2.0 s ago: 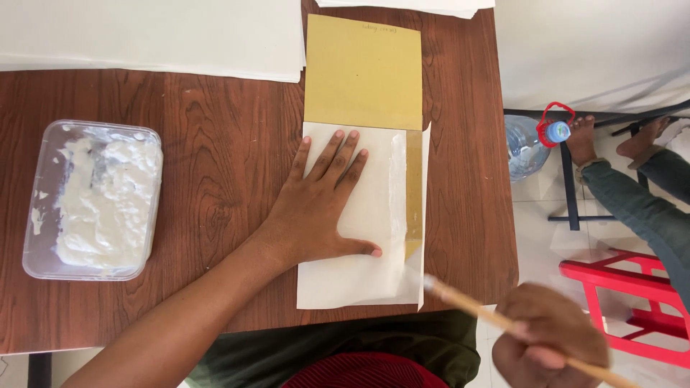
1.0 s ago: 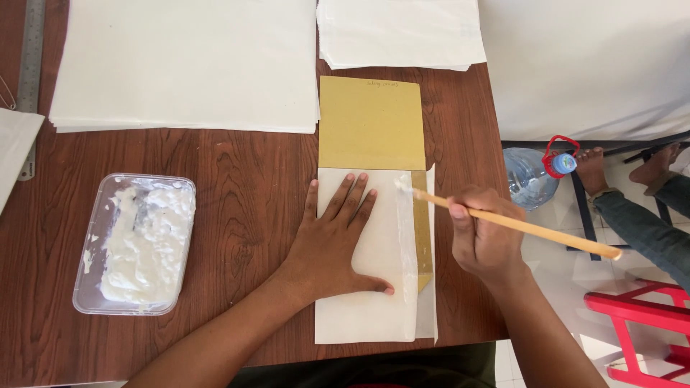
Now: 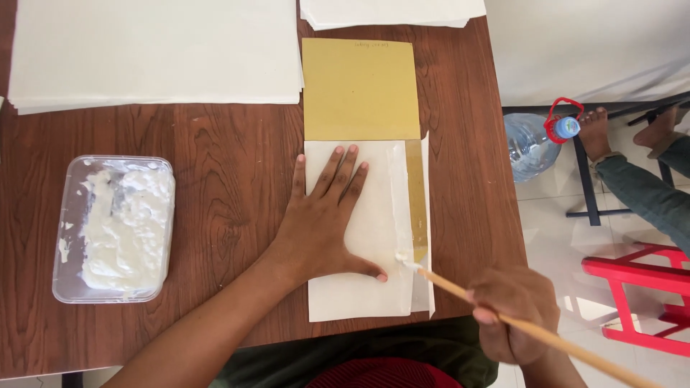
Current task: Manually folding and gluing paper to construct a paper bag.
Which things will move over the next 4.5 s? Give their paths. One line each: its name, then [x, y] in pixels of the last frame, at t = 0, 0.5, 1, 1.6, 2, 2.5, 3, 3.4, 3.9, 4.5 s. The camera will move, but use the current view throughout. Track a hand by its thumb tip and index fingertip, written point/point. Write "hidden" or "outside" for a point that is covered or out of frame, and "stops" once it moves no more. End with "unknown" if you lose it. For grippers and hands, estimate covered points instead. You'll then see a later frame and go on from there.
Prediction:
wooden glue brush: [523, 325] [547, 371] [450, 148] [30, 136] [85, 169] [96, 175] stops
white paper bag: [367, 230] [365, 233] [372, 231] [383, 234] [374, 226] [375, 226] [372, 231] [374, 228] stops
left hand: [387, 283]/[364, 162] [387, 256]/[364, 164] [388, 251]/[363, 165] [387, 243]/[370, 171] [385, 242]/[370, 172] [384, 238]/[364, 166] [385, 236]/[369, 168] [391, 228]/[377, 160] stops
right hand: [482, 313]/[475, 297] [534, 377]/[511, 352] [535, 153]/[525, 124] [24, 188]/[67, 190] [61, 176]/[120, 164] [241, 71]/[282, 88] [444, 228]/[439, 184] [435, 219]/[424, 175] [441, 201]/[426, 157] [418, 213]/[416, 150]

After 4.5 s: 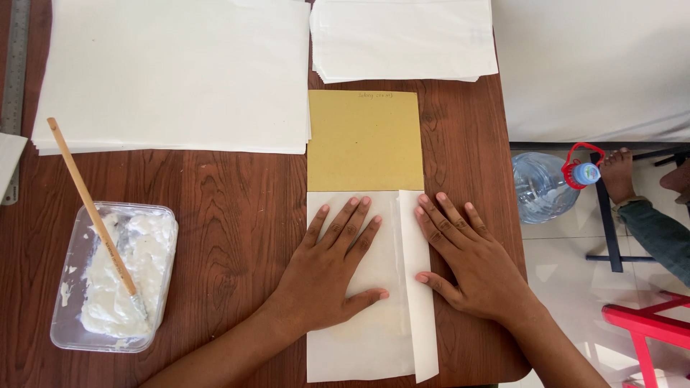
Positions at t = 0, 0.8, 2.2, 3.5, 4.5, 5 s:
left hand: [390, 291]/[379, 216] [390, 294]/[378, 219] [391, 294]/[393, 225] [390, 298]/[396, 227] [394, 222]/[415, 204] [391, 220]/[410, 201]
right hand: [415, 275]/[416, 210] [409, 271]/[409, 211] [417, 273]/[401, 226] [422, 280]/[417, 225] [428, 288]/[417, 253] [429, 344]/[410, 308]

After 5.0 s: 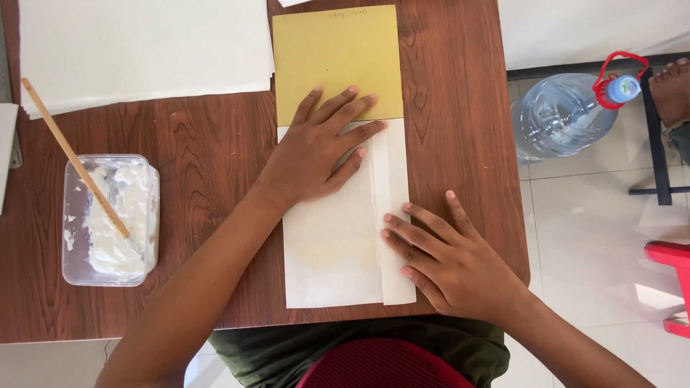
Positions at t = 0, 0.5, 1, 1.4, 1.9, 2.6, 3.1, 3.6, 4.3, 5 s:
left hand: [361, 148]/[381, 126] [359, 149]/[380, 126] [360, 149]/[378, 127] [360, 149]/[377, 127] [356, 147]/[370, 126] [350, 145]/[363, 118] [348, 143]/[361, 111] [349, 294]/[354, 223] [319, 306]/[320, 297] [298, 269]/[321, 239]
right hand: [404, 268]/[383, 235] [400, 322]/[380, 276] [414, 342]/[391, 296] [395, 335]/[383, 297] [397, 309]/[386, 259] [354, 218]/[366, 151] [370, 365]/[373, 309] [431, 293]/[435, 269] [385, 301]/[385, 286] [392, 290]/[380, 266]

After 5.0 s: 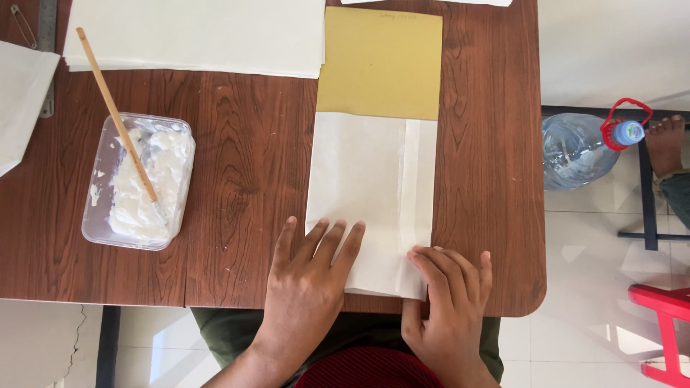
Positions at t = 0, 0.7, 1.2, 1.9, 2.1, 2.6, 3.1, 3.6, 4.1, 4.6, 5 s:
white paper bag: [373, 203] [376, 224] [376, 223] [378, 221] [379, 220] [380, 217] stops
yellow cardboard template: [381, 64] [379, 99] [382, 89] stops
left hand: [330, 253]/[358, 225] [386, 282]/[383, 232] [372, 250]/[371, 252] [378, 225]/[364, 237] [377, 218]/[358, 234] [376, 214]/[362, 231] [373, 210]/[361, 227] [368, 212]/[355, 228] [357, 224]/[343, 233] [336, 223]/[356, 214] [367, 260]/[395, 224]
right hand: [420, 285]/[412, 259] [412, 286]/[401, 231] [379, 274]/[385, 240] [405, 251]/[406, 255] [403, 246]/[406, 252] [398, 238]/[397, 239] [389, 218]/[392, 233] [384, 216]/[387, 222] [387, 213]/[390, 221] [409, 261]/[398, 247] [402, 260]/[391, 236]

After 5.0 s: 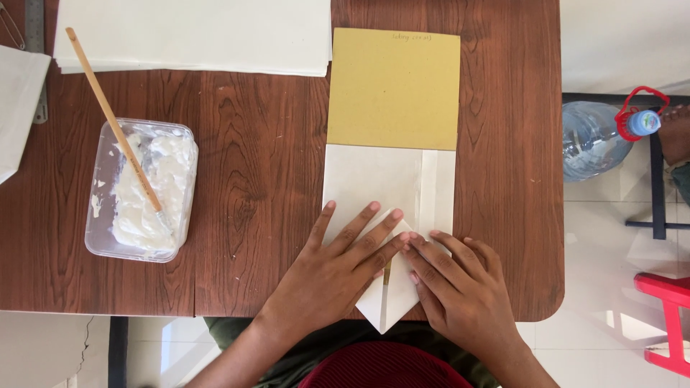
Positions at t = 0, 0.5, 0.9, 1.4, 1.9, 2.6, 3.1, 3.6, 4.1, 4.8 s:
wooden glue brush: [120, 133] [120, 133] [120, 133] [120, 133] [120, 133] [120, 133] [120, 133] [118, 137] [4, 50] [101, 17]
white paper bag: [389, 222] [390, 220] [390, 220] [390, 217] [389, 218] [387, 222] [389, 217] [384, 203] [386, 203] [375, 203]
left hand: [380, 270]/[409, 233] [388, 274]/[394, 214] [388, 275]/[392, 213] [377, 247]/[401, 203] [374, 244]/[398, 197] [365, 235]/[394, 201] [362, 224]/[390, 198] [376, 226]/[397, 198] [387, 224]/[406, 199] [371, 223]/[394, 195]
right hand: [417, 270]/[405, 246] [426, 277]/[401, 248] [425, 274]/[399, 241] [399, 291]/[400, 247] [387, 355]/[376, 312] [380, 372]/[368, 338] [384, 313]/[374, 309] [48, 86]/[118, 111] outside [33, 6]/[93, 42]

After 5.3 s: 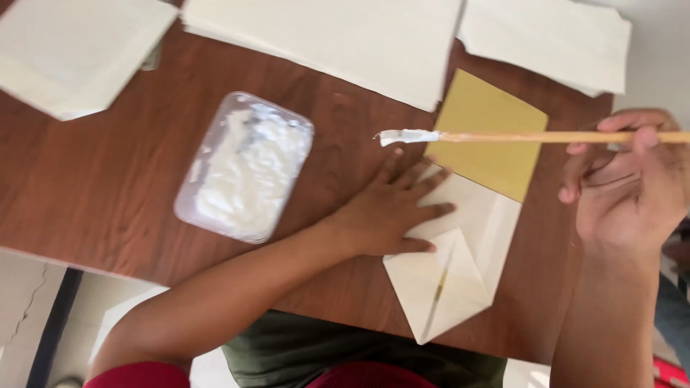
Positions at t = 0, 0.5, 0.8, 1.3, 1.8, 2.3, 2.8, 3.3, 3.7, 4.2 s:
wooden glue brush: [539, 137] [567, 211] [568, 225] [582, 229] [589, 235] [596, 245] [605, 241] [608, 244] [613, 245] [604, 241]
left hand: [434, 249]/[452, 207] [434, 234]/[459, 234] [445, 261]/[459, 230] [433, 265]/[455, 230] [430, 265]/[456, 213] [431, 266]/[456, 209] [435, 262]/[466, 222] [434, 265]/[459, 220] [432, 264]/[459, 220] [428, 265]/[456, 220]
right hand: [652, 134]/[612, 135] [614, 199]/[598, 198] [623, 212]/[599, 217] [608, 226]/[587, 227] [616, 231]/[595, 232] [640, 242]/[623, 242] [647, 232]/[624, 237] [667, 236]/[635, 241] [674, 240]/[641, 241] [684, 250]/[662, 247]

